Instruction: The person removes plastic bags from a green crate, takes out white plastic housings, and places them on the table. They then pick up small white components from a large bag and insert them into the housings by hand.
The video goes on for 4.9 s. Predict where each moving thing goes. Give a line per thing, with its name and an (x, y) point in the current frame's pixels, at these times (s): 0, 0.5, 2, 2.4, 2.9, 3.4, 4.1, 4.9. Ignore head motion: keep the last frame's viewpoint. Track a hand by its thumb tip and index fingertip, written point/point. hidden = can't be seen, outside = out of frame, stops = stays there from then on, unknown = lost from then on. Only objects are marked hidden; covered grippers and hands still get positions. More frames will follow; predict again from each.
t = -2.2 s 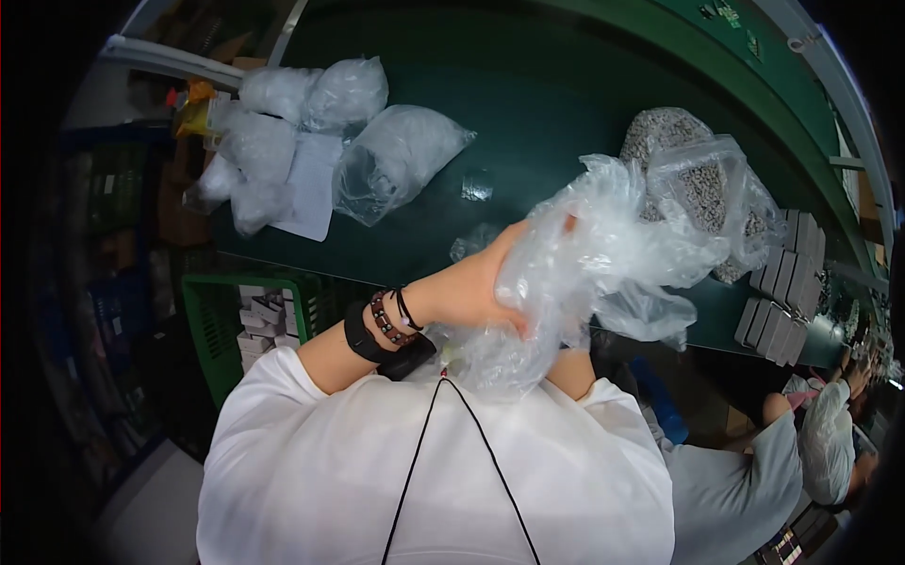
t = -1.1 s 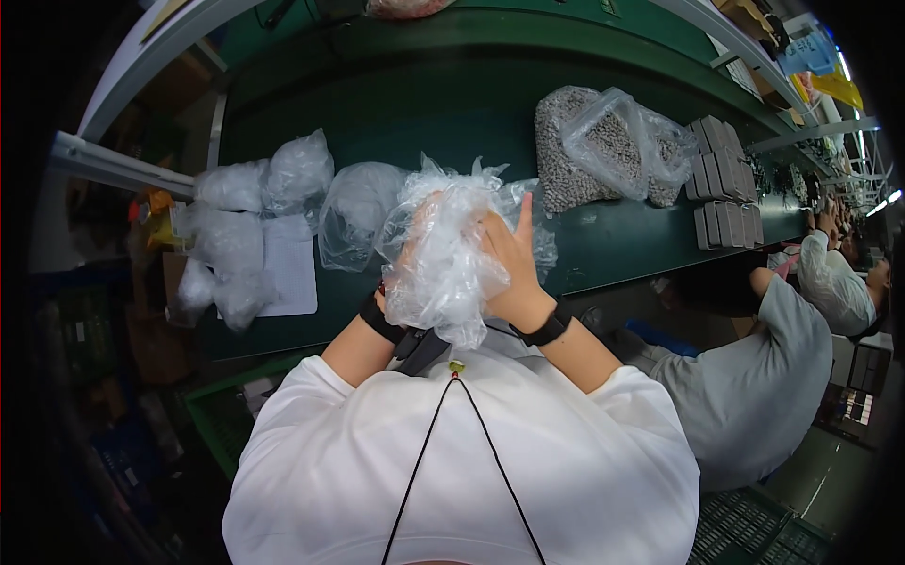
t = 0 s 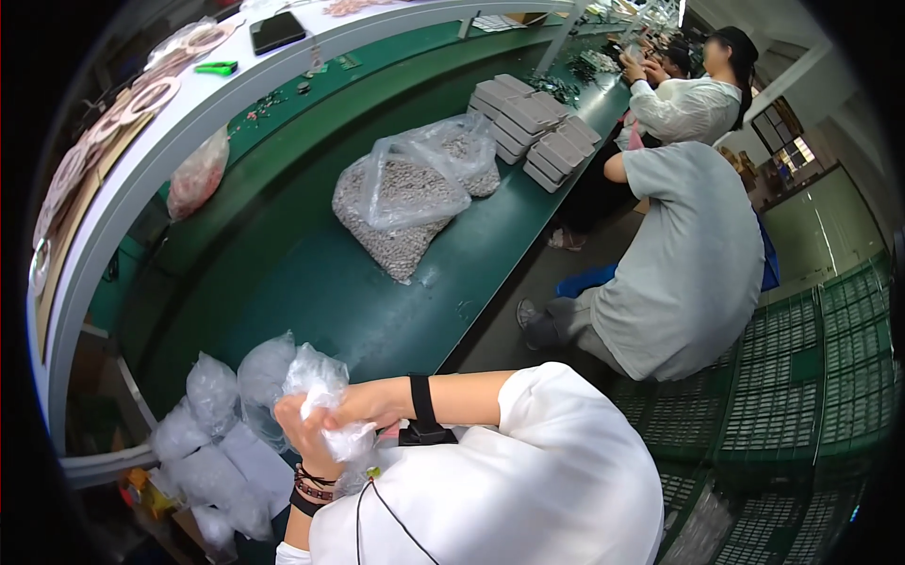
crumpled bundle of clear plastic bags: (325, 403) (296, 385) (263, 393) (260, 418) (328, 430) hidden hidden hidden
open clear bag of plastic wrappers: (266, 381) (266, 381) (242, 405) (249, 426) (314, 421) (311, 404) (289, 420) (224, 481)
left hand: (339, 413)/(317, 407) (328, 415)/(270, 395) (254, 416)/(261, 411) (266, 401)/(272, 396) (313, 433)/(301, 423) (295, 425)/(286, 423) (279, 445)/(278, 438) (283, 517)/(277, 515)
right hand: (321, 421)/(304, 423) (298, 419)/(279, 397) (254, 386)/(251, 392) (277, 421)/(258, 401) (317, 435)/(311, 431) (302, 445)/(296, 437) (317, 448)/(300, 442) (248, 459)/(232, 450)

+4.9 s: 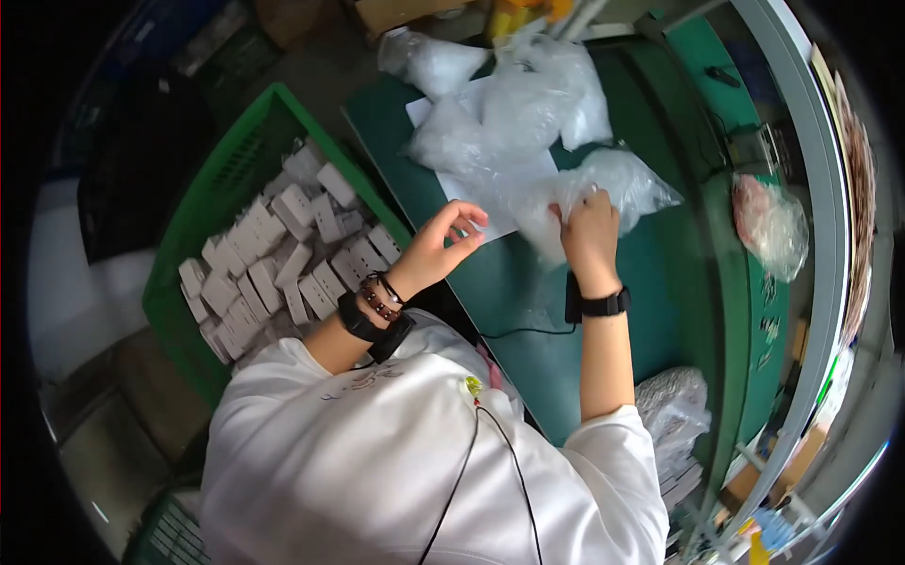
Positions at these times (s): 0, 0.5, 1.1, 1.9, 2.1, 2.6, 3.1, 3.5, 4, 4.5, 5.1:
white plastic housing: hidden (315, 296) (315, 296) (328, 296) (309, 298) (221, 302) (520, 355) (582, 345) (587, 346) (587, 319) (608, 463)
white plastic housing: hidden (331, 284) (331, 284) (344, 283) (320, 278) (240, 274) (554, 340) (590, 364) (587, 372) stops
white plastic housing: hidden (350, 273) (350, 273) (363, 275) (340, 272) (268, 275) (566, 367) (594, 380) (586, 393) stops
white plastic housing: hidden (371, 261) (371, 261) (386, 265) (366, 266) (303, 280) (576, 389) (597, 393) (581, 409) stops
white plastic housing: hidden (375, 259) (401, 237) (409, 254) (395, 260) (347, 279) (577, 394) (600, 405) (591, 410) (583, 432) (599, 465)
white plastic housing: hidden (284, 314) (297, 288) (299, 283) (299, 283) hidden hidden hidden hidden hidden hidden
left hand: (484, 240)/(483, 224) (326, 336)/(324, 331) (317, 279)/(327, 291) (328, 278)/(344, 274) (310, 277)/(327, 273) (219, 269)/(238, 254) (502, 247)/(520, 267) (598, 302)/(572, 318) (565, 343)/(571, 306) (577, 311)/(576, 288) (592, 465)/(595, 458)
right hand: (554, 213)/(570, 197) (547, 183)/(564, 158) (396, 251)/(411, 227) (416, 225)/(412, 240) (405, 235)/(396, 251) (375, 254)/(365, 252) (603, 386)/(583, 363) (608, 389)/(575, 388) (584, 406)/(591, 395) (578, 442)/(587, 440) (595, 471)/(602, 473)

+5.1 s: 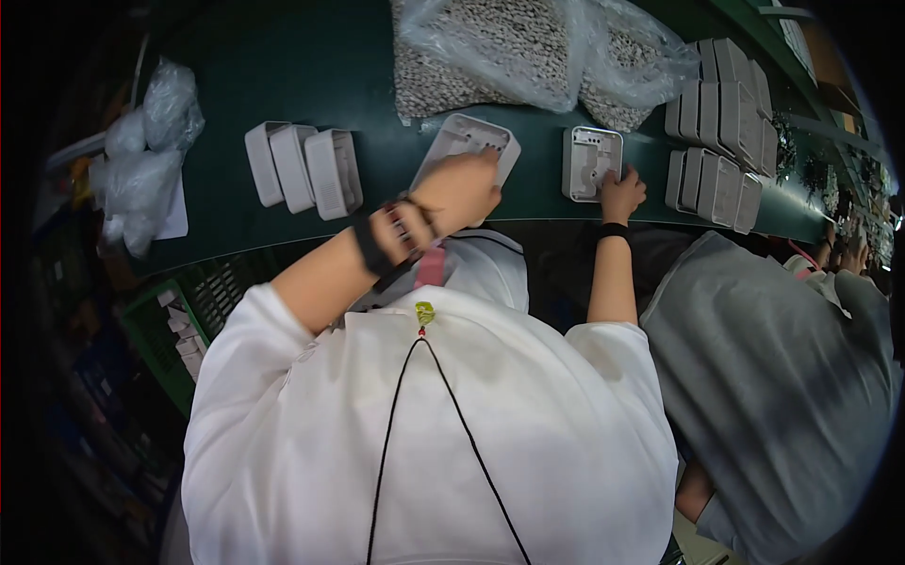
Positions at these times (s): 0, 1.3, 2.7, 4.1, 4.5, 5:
white plastic housing: (467, 158) (536, 155) (536, 155) (564, 158) (566, 153) hidden
white plastic housing: (266, 164) (270, 155) (263, 182) (371, 165) (373, 155) (359, 149)
white plastic housing: (294, 168) (303, 168) (301, 170) (431, 145) stops
white plastic housing: (334, 174) (332, 172) (501, 142) stops
white plastic housing: (593, 164) (612, 162) stops
left hand: (488, 185)/(480, 172) (294, 164)/(263, 140) (256, 198)/(246, 186) (348, 178)/(340, 165) (360, 167)/(350, 155) (197, 295)/(191, 290)
right hand: (614, 175)/(629, 168) (343, 191)/(354, 180) (306, 168)/(323, 123) (568, 154)/(597, 147) (575, 147)/(603, 135) (270, 239)/(258, 221)

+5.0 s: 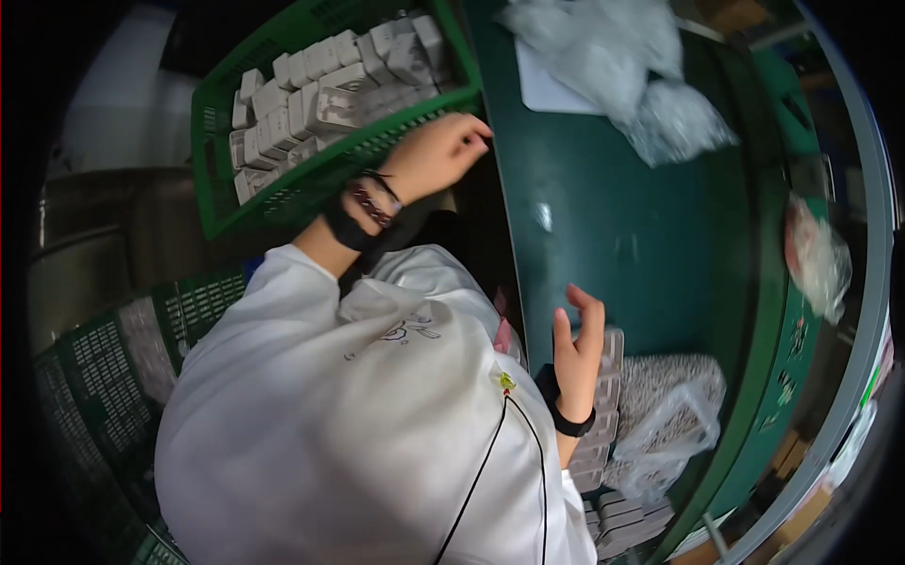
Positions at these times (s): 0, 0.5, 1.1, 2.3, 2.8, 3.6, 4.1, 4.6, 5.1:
white plastic housing: hidden (276, 140) (285, 147) (575, 19) (603, 285) (593, 287) (598, 294) (598, 294) (593, 307)
white plastic housing: hidden (262, 146) (267, 154) (521, 1) (591, 251) (571, 217) (570, 214) (580, 230) (599, 254)
white plastic housing: hidden (247, 152) (250, 153) outside (613, 228) (589, 167) (567, 133) (558, 147) (589, 192)
left hand: (475, 150)/(479, 136) (317, 122)/(298, 117) (255, 154)/(254, 169) outside (614, 222)/(604, 241) (592, 190)/(580, 149) (578, 161)/(560, 119) (567, 178)/(552, 137) (572, 233)/(580, 213)
right hand: (562, 313)/(577, 295) (340, 116)/(341, 104) (275, 153)/(291, 144) (507, 18)/outside (589, 275)/(626, 273) (615, 287)/(632, 281) (597, 195)/(609, 189) (599, 240)/(609, 232) (595, 292)/(627, 288)

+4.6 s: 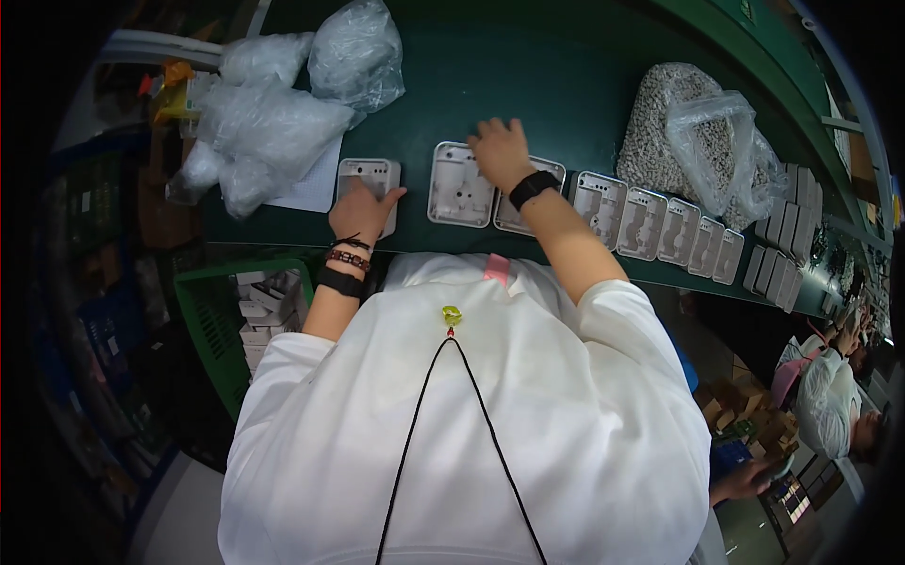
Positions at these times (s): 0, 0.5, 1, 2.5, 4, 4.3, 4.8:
white plastic housing: (461, 184) (487, 184) stops
white plastic housing: (368, 195) (419, 176) (419, 187) hidden (426, 186) (426, 186) (419, 171)
white plastic housing: hidden hidden hidden (316, 344) (597, 112) (606, 118) (606, 118)
white plastic housing: hidden hidden hidden (345, 416) (549, 98) stops
left hand: (402, 189)/(360, 190) (459, 201)/(442, 182) (452, 214)/(444, 196) (339, 422)/(332, 413) (520, 84)/(508, 76) (456, 110)/(449, 91) (398, 155)/(377, 136)
right hand: (478, 163)/(473, 149) (529, 189)/(536, 155) (551, 174)/(545, 145) (310, 355)/(305, 361) (608, 107)/(610, 91) (587, 221)/(593, 205) (642, 336)/(650, 330)

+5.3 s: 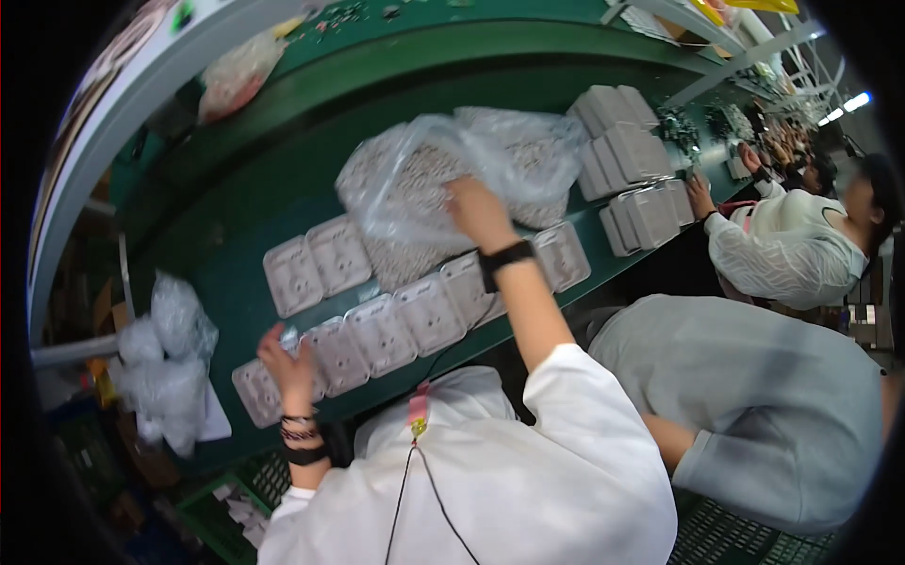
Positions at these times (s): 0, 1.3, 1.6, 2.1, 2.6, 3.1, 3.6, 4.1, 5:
handful of small white components: hidden (406, 172) (391, 218) (362, 333) (357, 349) (312, 408) (360, 365) (422, 325) (446, 317)
left hand: (299, 344)/(276, 331) (338, 323)/(347, 312) (328, 303)/(360, 299) (346, 305)/(373, 303) (353, 358)/(356, 357) (337, 409)/(321, 404) (391, 361)/(368, 357) (447, 314)/(424, 318) (462, 307)/(449, 315)
right hand: (450, 205)/(450, 190) (394, 177)/(404, 176) (331, 366)/(328, 354) (357, 354)/(362, 348) (362, 346)/(363, 339) (339, 400)/(333, 394) (403, 337)/(405, 329) (564, 226)/(564, 223) (489, 303)/(481, 286)

